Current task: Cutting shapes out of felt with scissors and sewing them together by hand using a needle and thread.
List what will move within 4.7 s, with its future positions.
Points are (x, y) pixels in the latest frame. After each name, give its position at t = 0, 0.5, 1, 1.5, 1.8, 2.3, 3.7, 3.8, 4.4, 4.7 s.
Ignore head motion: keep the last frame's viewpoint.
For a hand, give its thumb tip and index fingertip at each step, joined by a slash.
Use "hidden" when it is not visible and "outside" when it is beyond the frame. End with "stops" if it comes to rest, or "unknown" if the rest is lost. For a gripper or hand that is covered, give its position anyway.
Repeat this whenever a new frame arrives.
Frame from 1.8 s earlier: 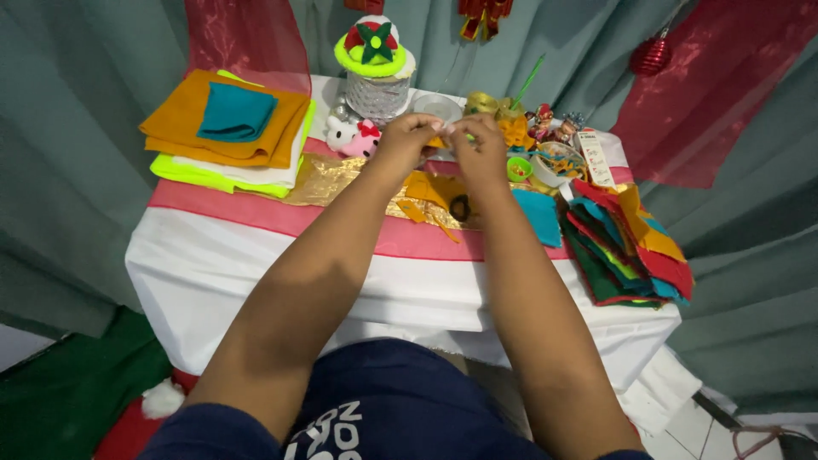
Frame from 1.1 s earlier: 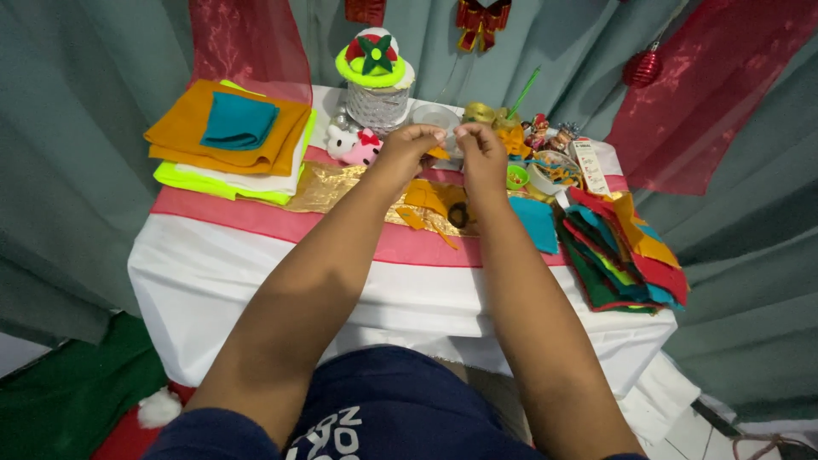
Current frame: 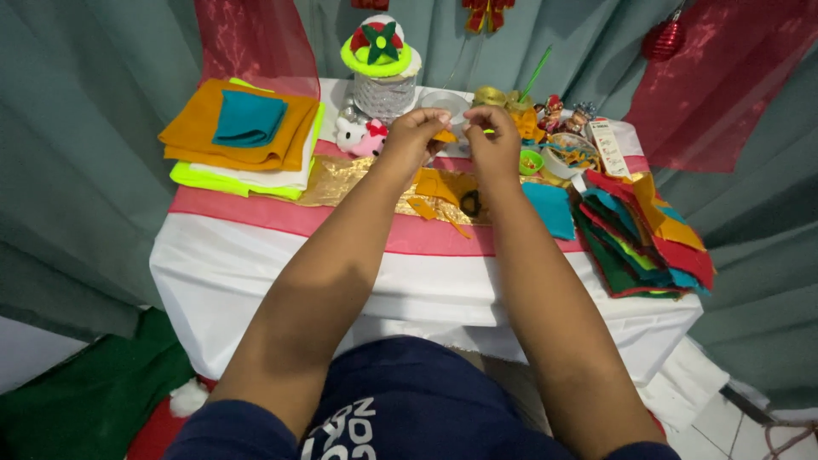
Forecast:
left hand: (448, 117)/(450, 114) (450, 117)/(453, 115) (449, 117)/(452, 113) (447, 119)/(449, 116) (448, 118)/(450, 117) (448, 108)/(450, 106) (449, 125)/(453, 121) (450, 127)/(453, 122) (445, 135)/(454, 127) (444, 136)/(445, 113)
right hand: (467, 126)/(466, 113) (465, 119)/(466, 114) (461, 119)/(463, 116) (459, 120)/(462, 121) (452, 119)/(455, 126) (474, 127)/(474, 109) (455, 134)/(452, 129) stops

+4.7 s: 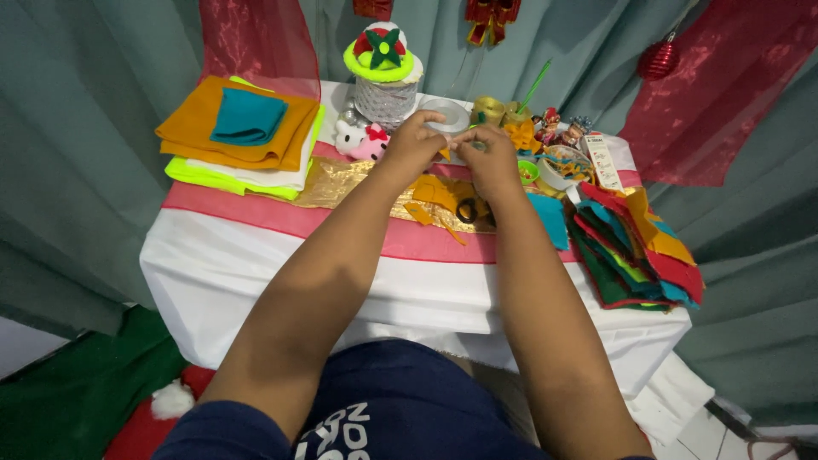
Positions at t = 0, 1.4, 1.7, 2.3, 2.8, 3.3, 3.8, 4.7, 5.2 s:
small orange felt bow: (444, 152) (457, 137) (455, 135) (449, 115) (434, 121) (426, 129) (435, 140) (455, 133) (455, 132)
left hand: (444, 143)/(445, 120) (454, 129)/(457, 118) (452, 122)/(457, 114) (423, 107)/(424, 110) (410, 101)/(413, 107) (410, 118)/(415, 109) (421, 124)/(429, 126) (447, 123)/(446, 133) (444, 120)/(446, 123)
right hand: (454, 146)/(452, 140) (464, 123)/(465, 121) (460, 122)/(462, 122) (465, 125)/(462, 122) (454, 140)/(452, 141) (450, 144)/(450, 145) (448, 135)/(444, 135) (468, 122)/(465, 131) (475, 125)/(469, 131)

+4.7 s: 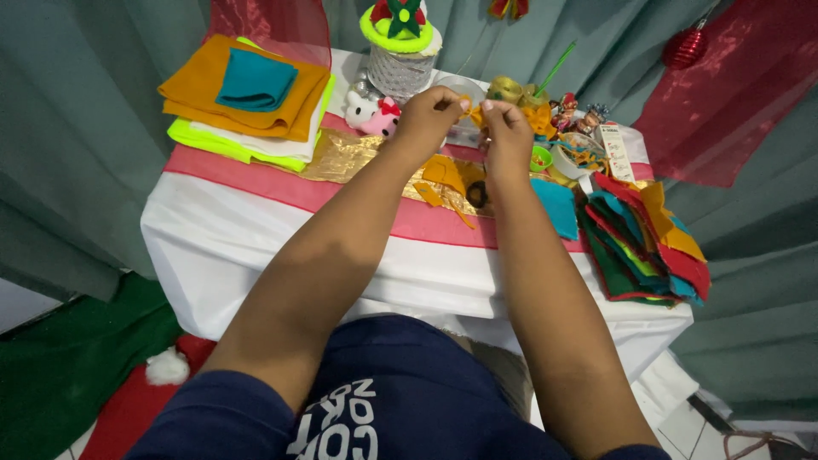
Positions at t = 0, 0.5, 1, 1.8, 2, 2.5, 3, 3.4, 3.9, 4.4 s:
small orange felt bow: (473, 112) (473, 112) (471, 99) (468, 98) (475, 98) (461, 92) (459, 97) (469, 125) (474, 132) (469, 142)
left hand: (466, 102)/(464, 111) (462, 99)/(463, 102) (461, 108)/(457, 87) (446, 78)/(457, 93) (462, 91)/(465, 92) (454, 85)/(460, 88) (454, 88)/(460, 86) (471, 111)/(476, 114) (474, 116)/(480, 122) (471, 126)/(473, 133)
right hand: (488, 101)/(484, 111) (494, 105)/(487, 112) (483, 110)/(480, 114) (486, 109)/(488, 97) (489, 108)/(488, 97) (465, 127)/(473, 91) (476, 110)/(471, 118) (479, 108)/(477, 111) (473, 114)/(479, 121) (491, 102)/(495, 119)

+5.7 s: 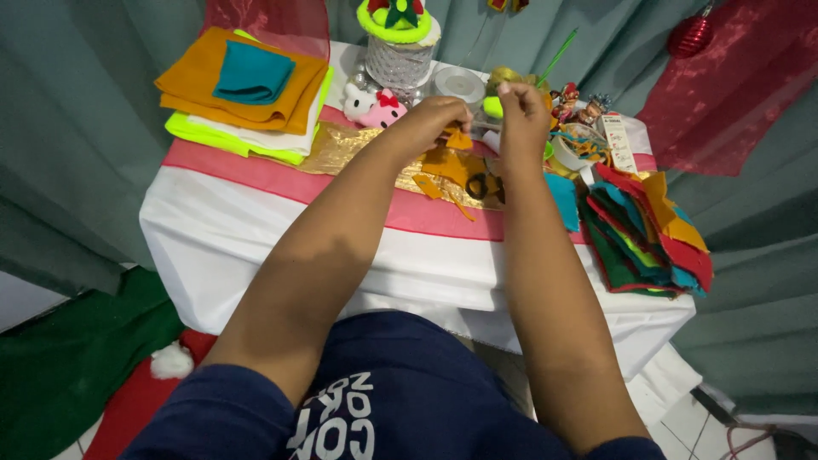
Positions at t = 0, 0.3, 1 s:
small orange felt bow: (456, 137) (456, 129) (452, 114)
left hand: (466, 115)/(468, 127) (466, 106)/(470, 117) (456, 94)/(461, 100)
right hand: (504, 87)/(499, 92) (466, 96)/(463, 97) (467, 98)/(467, 97)

